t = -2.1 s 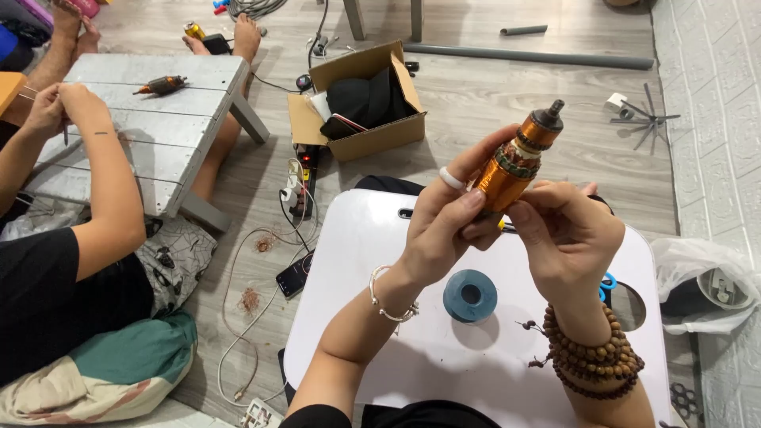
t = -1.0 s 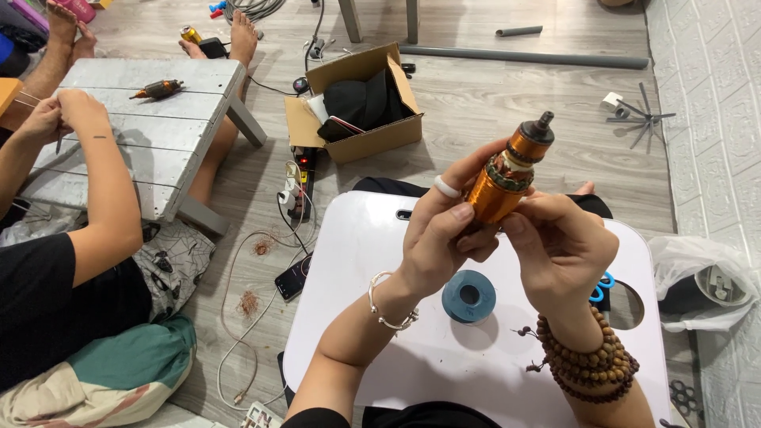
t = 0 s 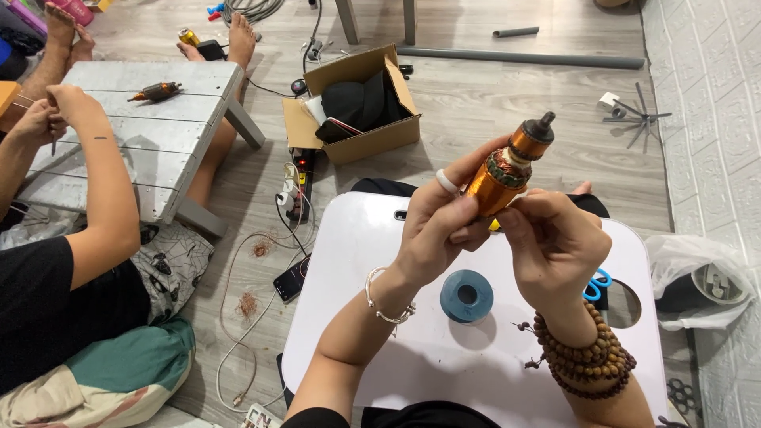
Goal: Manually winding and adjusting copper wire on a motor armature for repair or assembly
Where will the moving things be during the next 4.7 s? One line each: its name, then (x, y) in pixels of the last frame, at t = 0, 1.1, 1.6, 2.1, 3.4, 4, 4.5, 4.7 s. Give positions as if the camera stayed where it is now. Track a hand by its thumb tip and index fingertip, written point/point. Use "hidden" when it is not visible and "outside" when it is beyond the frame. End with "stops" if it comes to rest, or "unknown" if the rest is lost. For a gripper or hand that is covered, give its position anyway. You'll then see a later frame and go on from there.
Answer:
copper-wound motor armature: (501, 178) (510, 174) (507, 179) (510, 182) (496, 182) (524, 197) stops
left hand: (476, 206)/(500, 144) (487, 208)/(508, 141) (483, 223)/(506, 145) (494, 225)/(507, 150) (502, 219)/(485, 147) (516, 232)/(514, 164) (522, 227)/(513, 165) (523, 230)/(516, 166)
right hand: (501, 214)/(510, 206) (508, 206)/(512, 204) (507, 212)/(516, 204) (512, 216)/(519, 206) (507, 209)/(503, 177) (513, 234)/(557, 210) (505, 231)/(550, 208) (512, 233)/(551, 211)

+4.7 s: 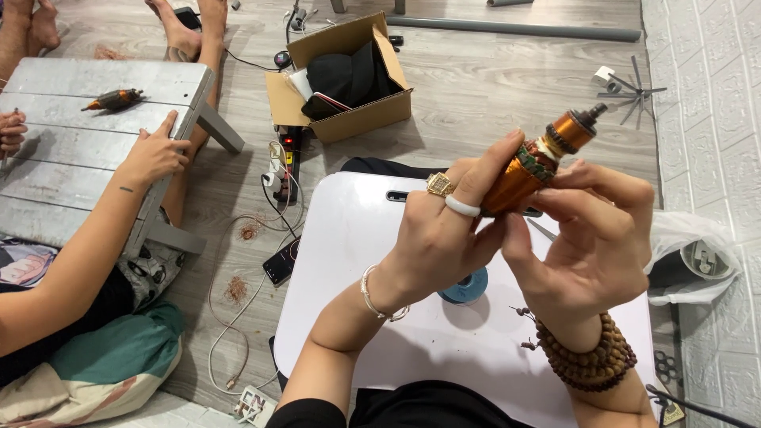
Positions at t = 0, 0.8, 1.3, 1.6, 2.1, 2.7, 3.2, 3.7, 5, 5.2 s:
copper-wound motor armature: (526, 170) (548, 209) (544, 202) (501, 167) (511, 157) (518, 167) (522, 172) (523, 167) (509, 174) (512, 176)
left hand: (519, 210)/(514, 141) (539, 249)/(541, 171) (536, 242)/(544, 167) (513, 208)/(501, 131) (507, 189)/(512, 118) (482, 205)/(522, 127) (489, 201)/(524, 134) (493, 183)/(524, 126) (492, 209)/(514, 126) (488, 210)/(516, 131)
right hand: (508, 213)/(550, 189) (543, 250)/(577, 156) (548, 240)/(568, 156) (536, 202)/(546, 153) (506, 205)/(514, 200) (515, 206)/(526, 206) (519, 215)/(532, 201) (516, 211)/(526, 203) (513, 211)/(522, 195) (515, 215)/(522, 197)

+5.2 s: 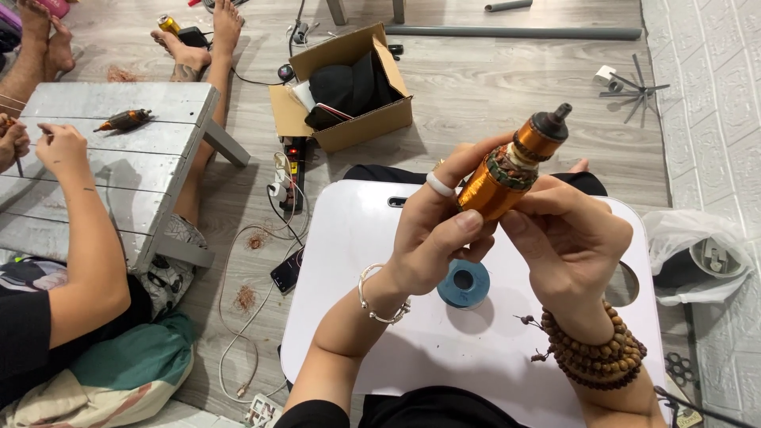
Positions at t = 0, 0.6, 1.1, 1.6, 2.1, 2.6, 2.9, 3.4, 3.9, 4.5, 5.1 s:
copper-wound motor armature: (499, 184) (508, 167) (511, 166) (518, 158) (518, 161) (519, 155) (517, 160) (513, 169) (514, 164) (516, 171) (509, 178)
left hand: (476, 219)/(501, 141) (486, 204)/(504, 125) (481, 188)/(500, 130) (504, 192)/(505, 120) (486, 176)/(510, 128) (500, 189)/(513, 126) (493, 187)/(508, 127) (473, 177)/(502, 140) (485, 184)/(503, 131) (512, 211)/(520, 140) (484, 201)/(511, 153)
right hand: (506, 222)/(511, 205) (510, 205)/(515, 196) (512, 203)/(517, 201) (519, 201)/(522, 194) (519, 202)/(520, 196) (519, 197)/(521, 193) (519, 201)/(521, 198) (516, 208)/(519, 201) (511, 206)/(516, 202) (515, 212)/(522, 209) (510, 216)/(515, 210)

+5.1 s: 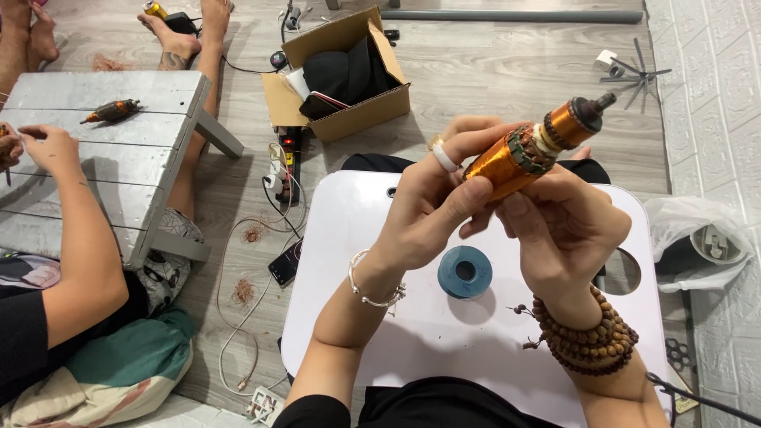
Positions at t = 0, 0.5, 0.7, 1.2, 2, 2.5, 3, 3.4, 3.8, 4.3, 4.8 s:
copper-wound motor armature: (512, 162) (518, 161) (510, 165) (504, 156) (442, 176) (486, 188) (476, 181) (485, 181) (487, 170) (488, 170) (500, 160)
left hand: (487, 185)/(515, 135) (482, 168)/(514, 128) (468, 165)/(512, 137) (498, 187)/(499, 119) (410, 183)/(442, 160) (460, 191)/(493, 169) (456, 188)/(476, 144) (455, 178)/(491, 151) (472, 185)/(482, 139) (473, 184)/(481, 143) (412, 120)/(404, 102)
right hand: (511, 201)/(518, 195) (515, 200)/(524, 193) (512, 204)/(515, 192) (503, 199)/(505, 191) (441, 200)/(442, 218) (479, 216)/(478, 232) (475, 208)/(474, 224) (481, 209)/(480, 223) (482, 200)/(481, 214) (480, 199)/(477, 205) (492, 189)/(490, 176)

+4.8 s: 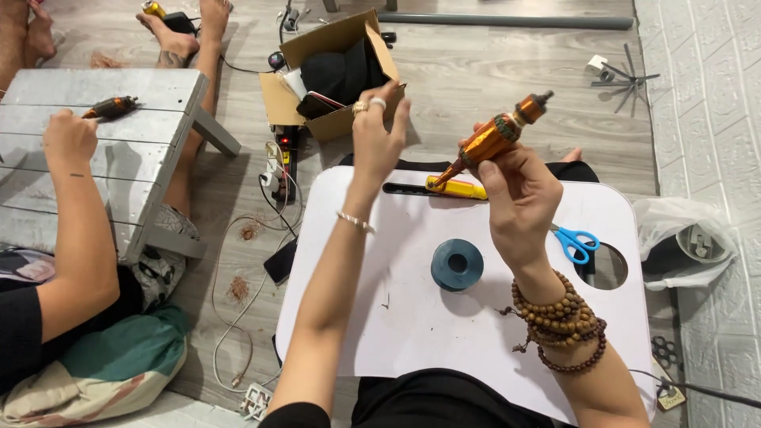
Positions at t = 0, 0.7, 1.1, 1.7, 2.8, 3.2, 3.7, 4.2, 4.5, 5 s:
copper-wound motor armature: (491, 139) (482, 140) (480, 144) (487, 147) (507, 149) (496, 150) (493, 160) (491, 155) (489, 155) (496, 158)
left hand: (406, 103)/(398, 85) (398, 141)/(394, 140) (397, 140)/(395, 139) (408, 120)/(410, 115) (482, 177)/(497, 118) (482, 169)/(499, 122) (462, 167)/(492, 129) (478, 182)/(489, 121) (488, 184)/(485, 122) (485, 187)/(491, 123)
right hand: (483, 168)/(481, 155) (462, 159)/(464, 161) (462, 164)/(465, 165) (477, 169)/(477, 174) (495, 180)/(492, 191) (493, 188)/(488, 182) (492, 193)/(491, 189) (492, 196)/(494, 187) (499, 197)/(500, 190) (506, 195)/(509, 182)

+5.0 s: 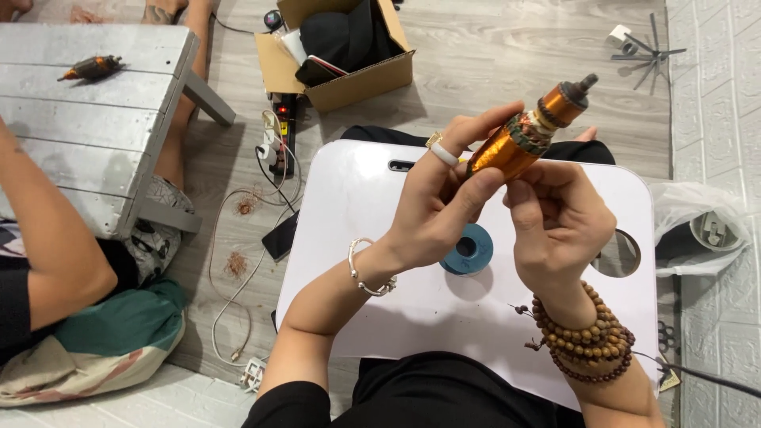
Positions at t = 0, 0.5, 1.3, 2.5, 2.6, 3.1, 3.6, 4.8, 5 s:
left hand: (499, 179)/(509, 108) (479, 165)/(504, 115) (483, 165)/(504, 108) (506, 182)/(518, 114) (504, 178)/(518, 111) (475, 196)/(507, 111) (494, 185)/(507, 110) (496, 174)/(505, 108) (481, 168)/(499, 113)
right hand: (519, 188)/(523, 173) (514, 193)/(519, 176) (506, 185)/(516, 172) stops

